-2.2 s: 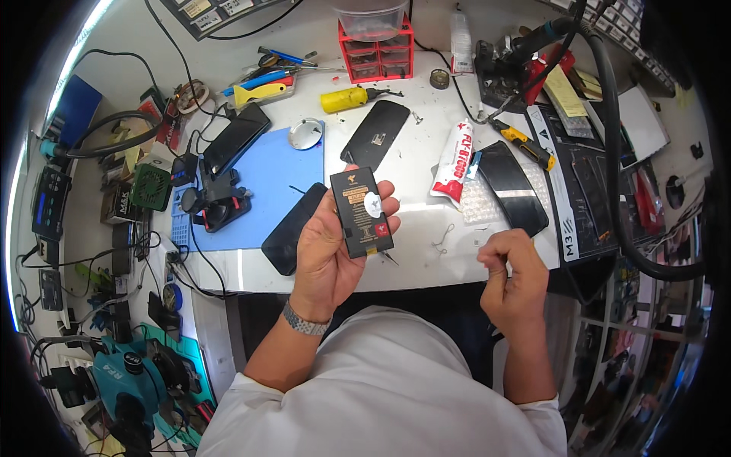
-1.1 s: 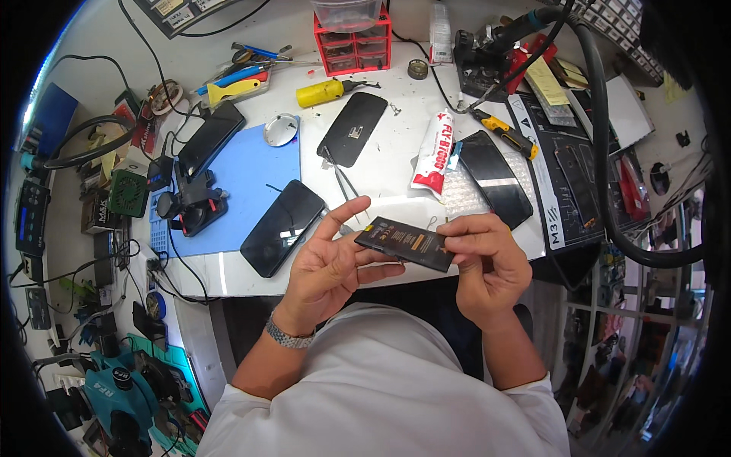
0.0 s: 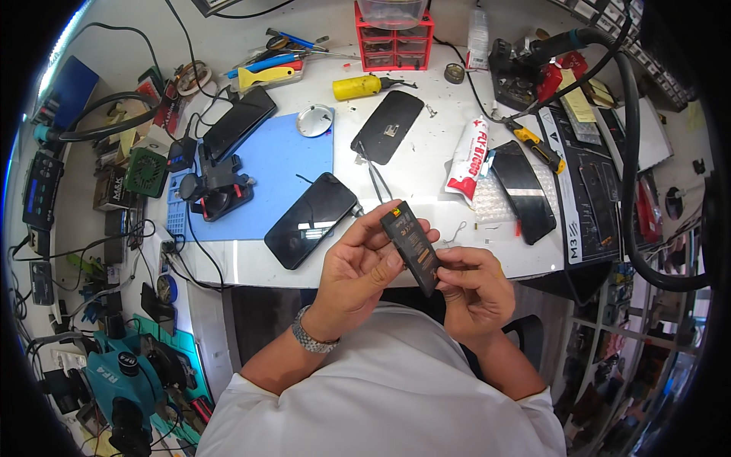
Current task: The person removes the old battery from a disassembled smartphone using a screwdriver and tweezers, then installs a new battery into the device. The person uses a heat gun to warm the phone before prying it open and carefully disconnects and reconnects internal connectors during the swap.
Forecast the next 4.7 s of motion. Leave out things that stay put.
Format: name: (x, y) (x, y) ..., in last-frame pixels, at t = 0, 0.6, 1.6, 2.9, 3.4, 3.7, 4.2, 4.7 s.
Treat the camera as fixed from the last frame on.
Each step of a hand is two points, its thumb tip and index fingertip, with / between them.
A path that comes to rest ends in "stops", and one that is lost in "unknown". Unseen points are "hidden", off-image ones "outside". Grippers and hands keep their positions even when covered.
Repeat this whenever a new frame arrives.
black replacement battery with stickers: (411, 247) (401, 254) (451, 221) (316, 338) (313, 336) (313, 332) (299, 345) (263, 449)
left hand: (397, 256)/(399, 200) (395, 256)/(395, 228) (385, 265)/(378, 230) outside outside outside outside outside
right hand: (439, 275)/(438, 274) (432, 254)/(454, 226) (456, 246)/(457, 230) (310, 384)/(312, 365) (318, 379)/(315, 363) (322, 373)/(314, 355) (309, 386)/(300, 370) outside

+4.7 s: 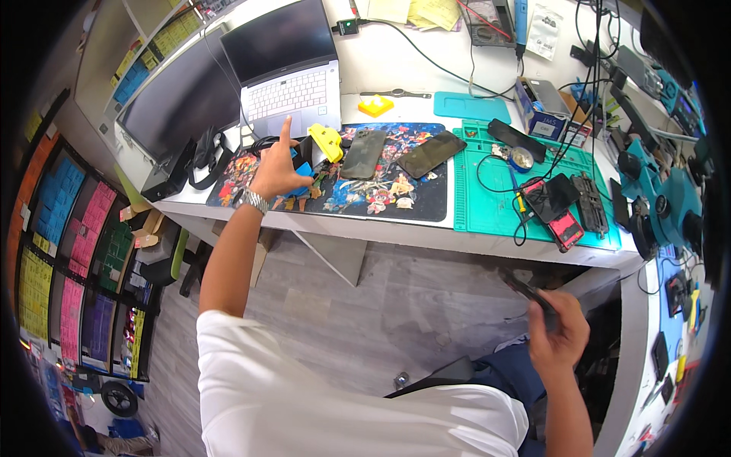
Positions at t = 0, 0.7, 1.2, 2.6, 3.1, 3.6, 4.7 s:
black replacement battery with stickers: (528, 292) (454, 193) hidden hidden (455, 192) (455, 192) hidden
yellow plastic phone clamp: (327, 142) (370, 159) (392, 158) (398, 144) hidden hidden hidden
blue plastic phone clamp: (302, 176) (323, 183) (335, 186) (338, 179) (338, 179) (338, 179) hidden
black phone: (308, 154) (338, 165) (350, 160) (357, 153) hidden hidden hidden
left hand: (307, 180)/(287, 118) (336, 193)/(320, 116) (354, 200)/(340, 110) (350, 160)/(353, 151) (205, 129)/(201, 126) unknown
right hand: (534, 307)/(539, 294) (462, 183)/(477, 170) (369, 161)/(392, 145) (383, 152)/(406, 134) (478, 257)/(486, 242) (611, 334)/(613, 326) (593, 387)/(602, 381)

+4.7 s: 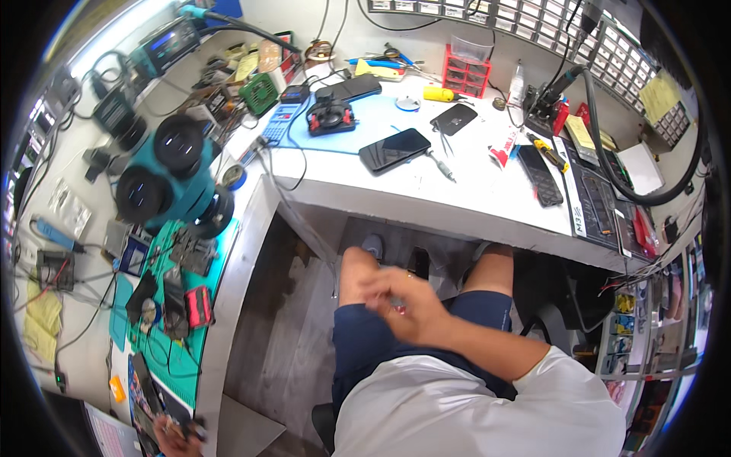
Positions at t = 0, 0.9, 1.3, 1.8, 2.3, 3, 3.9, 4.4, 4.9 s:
left hand: (193, 434)/(160, 413) (387, 181)/(377, 119) (385, 170)/(364, 117) (376, 146)/(356, 116) (374, 144)/(355, 121) (389, 175)/(374, 131) (380, 182)/(366, 128) stops
right hand: (366, 308)/(361, 295) (485, 171)/(486, 160) (483, 172)/(485, 159) (432, 159)/(429, 145) (423, 134)/(422, 124) (420, 122)/(418, 125) (497, 184)/(502, 174) (474, 191)/(487, 172) (475, 192)/(485, 171)

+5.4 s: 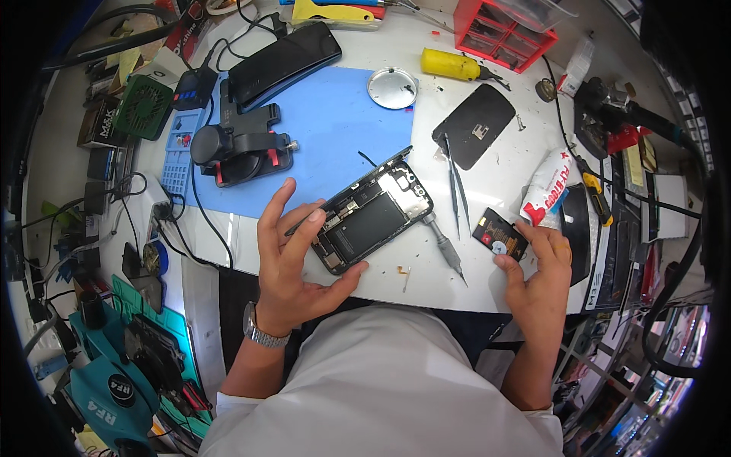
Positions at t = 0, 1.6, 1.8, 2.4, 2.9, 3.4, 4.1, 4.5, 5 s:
thin metal pry tool: hidden hidden (402, 11) (507, 225) (460, 239) (454, 262) (432, 299) stops
left hand: (357, 261)/(318, 204) (364, 264)/(329, 206) (364, 263)/(330, 208) (364, 261)/(333, 201) (367, 264)/(329, 200) (367, 263)/(328, 198) (362, 257)/(324, 197) (362, 262)/(318, 191) (320, 230)/(337, 217)
right hand: (505, 258)/(520, 227) (421, 22)/(420, 12) (421, 25)/(422, 15) (447, 238)/(470, 216) (423, 243)/(428, 234) (418, 252)/(410, 252) (416, 285)/(423, 293) (413, 290)/(417, 288) (420, 279)/(416, 283)

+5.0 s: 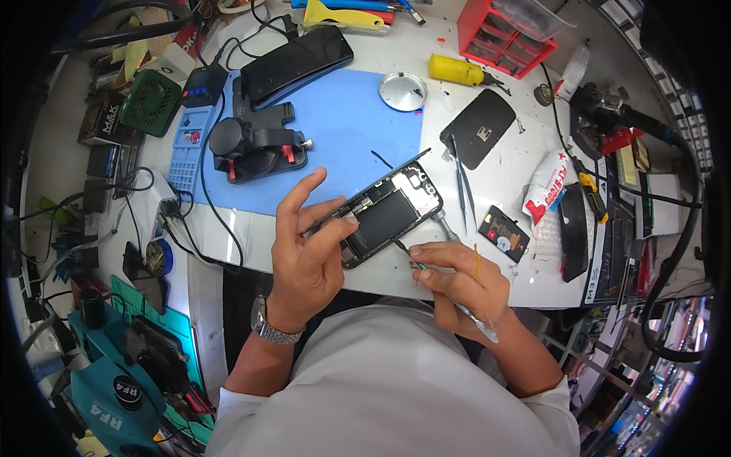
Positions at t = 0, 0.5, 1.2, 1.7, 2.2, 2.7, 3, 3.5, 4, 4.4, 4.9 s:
black smartphone with loose screen: (383, 213) (384, 216) (379, 214) (381, 216) (380, 213) (376, 209) (379, 209) (371, 202) (365, 197) stops
thin metal pry tool: (445, 288) (445, 285) (429, 297) (437, 290) (438, 290) (440, 290) (437, 286) (441, 281) (458, 246) (454, 244) (455, 241)
left hand: (333, 227)/(352, 213) (371, 262)/(369, 209) (370, 254)/(363, 206) (370, 251)/(364, 206) (370, 254)/(359, 196) (375, 254)/(345, 181) (373, 257)/(343, 182) (368, 246)/(335, 175) (362, 239)/(332, 169) stops
right hand: (429, 274)/(428, 277) (432, 275)/(419, 273) (414, 337)/(419, 303) (442, 315)/(430, 279) (444, 306)/(428, 276) (446, 313)/(431, 280) (444, 309)/(431, 286) (445, 293)/(429, 275) (478, 271)/(463, 259) (475, 262)/(458, 251) (482, 262)/(463, 255)

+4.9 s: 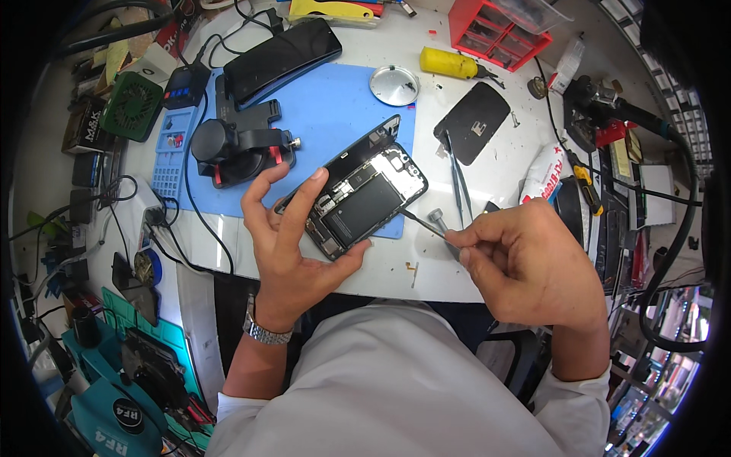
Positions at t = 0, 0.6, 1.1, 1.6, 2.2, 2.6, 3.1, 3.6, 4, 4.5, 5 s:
thin metal pry tool: (453, 241) (452, 239) (456, 236) (457, 236) (453, 239) (450, 239) (448, 236) (460, 234) (443, 237) (409, 250) (406, 250)
left hand: (359, 245)/(319, 170) (357, 241)/(323, 169) (357, 241)/(323, 169) (357, 242)/(322, 168) (357, 244)/(313, 168) (356, 244)/(314, 168) (357, 243)/(317, 170) (356, 246)/(321, 169) (354, 251)/(331, 173) (349, 254)/(341, 176) (351, 254)/(342, 177)
right hand: (482, 263)/(462, 255) (473, 255)/(457, 249) (483, 251)/(466, 244) (472, 242)/(457, 236) (467, 258)/(454, 242) (471, 263)/(452, 238) (471, 268)/(449, 235) (495, 253)/(467, 233) (481, 259)/(452, 237) (460, 266)/(409, 252) (458, 267)/(405, 252)

